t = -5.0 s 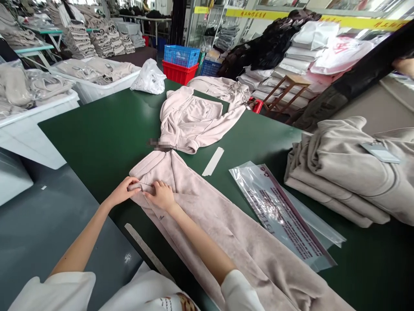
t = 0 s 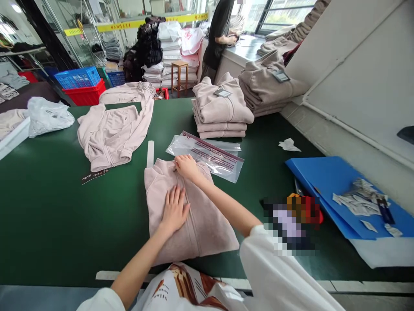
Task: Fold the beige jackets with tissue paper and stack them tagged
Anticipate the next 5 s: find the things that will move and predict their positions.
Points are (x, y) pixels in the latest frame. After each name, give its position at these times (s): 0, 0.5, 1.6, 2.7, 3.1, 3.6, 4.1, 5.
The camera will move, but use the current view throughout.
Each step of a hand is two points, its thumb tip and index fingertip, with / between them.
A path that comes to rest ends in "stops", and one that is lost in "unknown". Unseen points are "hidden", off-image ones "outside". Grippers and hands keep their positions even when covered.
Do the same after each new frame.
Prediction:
beige zip jacket: (186, 212) (187, 214) (184, 222) (185, 211) (185, 211) (187, 218) stops
left hand: (186, 202)/(183, 188) (187, 206)/(185, 192) (177, 161)/(180, 169) (187, 223)/(191, 209) (176, 219)/(176, 209) (203, 173)/(200, 168) (203, 171)/(197, 169) (215, 167)/(216, 168)

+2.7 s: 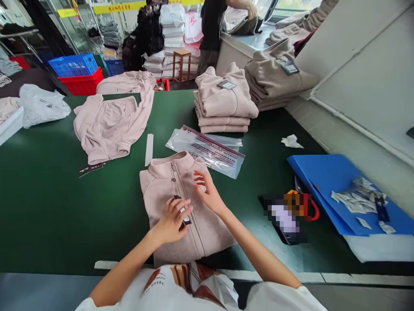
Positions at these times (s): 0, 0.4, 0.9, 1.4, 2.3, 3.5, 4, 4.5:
beige zip jacket: (182, 207) (182, 207) (184, 212) (187, 215) (185, 212) (204, 197) (268, 44) (237, 82)
left hand: (185, 217)/(189, 204) (174, 213)/(174, 203) (202, 168)/(200, 163) (203, 166)/(196, 164) (215, 162)/(215, 163) (167, 180)/(163, 180) unknown
right hand: (194, 184)/(193, 173) (187, 206)/(187, 197) (224, 216)/(227, 212) (229, 228)/(231, 227) (229, 239)/(231, 244) (232, 193)/(222, 183) (299, 33)/(295, 35) (263, 90)/(264, 90)

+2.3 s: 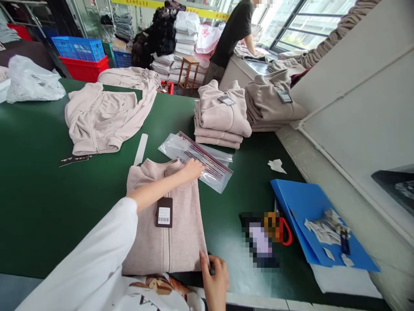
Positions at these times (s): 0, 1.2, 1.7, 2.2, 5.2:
beige zip jacket: (165, 220) (179, 206) (255, 76) (229, 102) (227, 101)
beige zip jacket: (107, 118) (107, 118) (107, 118) (107, 118) (103, 206)
left hand: (204, 173)/(204, 174) (151, 185)/(148, 183) unknown
right hand: (204, 253)/(205, 258) (214, 209)/(207, 196) (301, 65)/(297, 66) (260, 111)/(261, 112) (177, 132)/(173, 140)

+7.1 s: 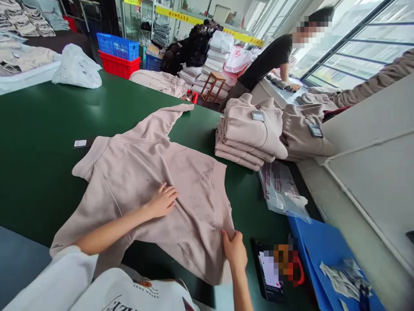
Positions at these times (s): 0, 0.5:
beige zip jacket: (158, 190) (166, 204)
left hand: (173, 203)/(180, 197) (128, 253)/(140, 241)
right hand: (224, 229)/(229, 234) (149, 200)/(147, 193)

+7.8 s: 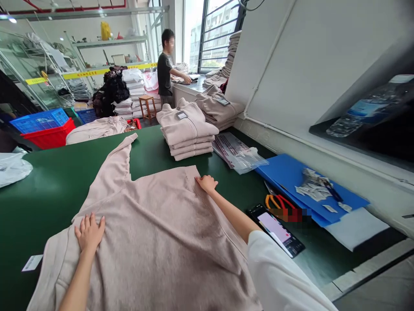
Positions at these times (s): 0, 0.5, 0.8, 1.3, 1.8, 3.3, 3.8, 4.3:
beige zip jacket: (155, 246) (154, 237) (153, 239) (152, 241) (150, 249) (147, 254) stops
white tissue paper sheet: (357, 228) (357, 228) (357, 228) (357, 228) (357, 228) (373, 227) outside outside
right hand: (197, 177)/(201, 180) (195, 173)/(199, 167) (194, 170)/(196, 164) (182, 177)/(183, 169) (195, 174)/(193, 168) (353, 226)/(350, 231) outside (381, 278)/(376, 284)

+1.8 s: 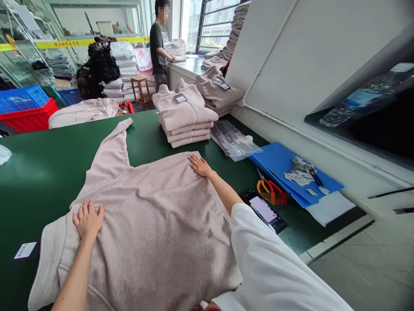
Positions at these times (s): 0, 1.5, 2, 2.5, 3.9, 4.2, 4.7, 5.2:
white tissue paper sheet: (331, 208) (349, 206) (393, 219) outside (170, 272) (166, 277) (162, 269) (160, 218)
right hand: (192, 161)/(190, 156) (329, 205)/(326, 210) outside (372, 251)/(365, 256) (163, 185)/(162, 182) (141, 221)/(142, 220) (200, 211)/(201, 209) outside

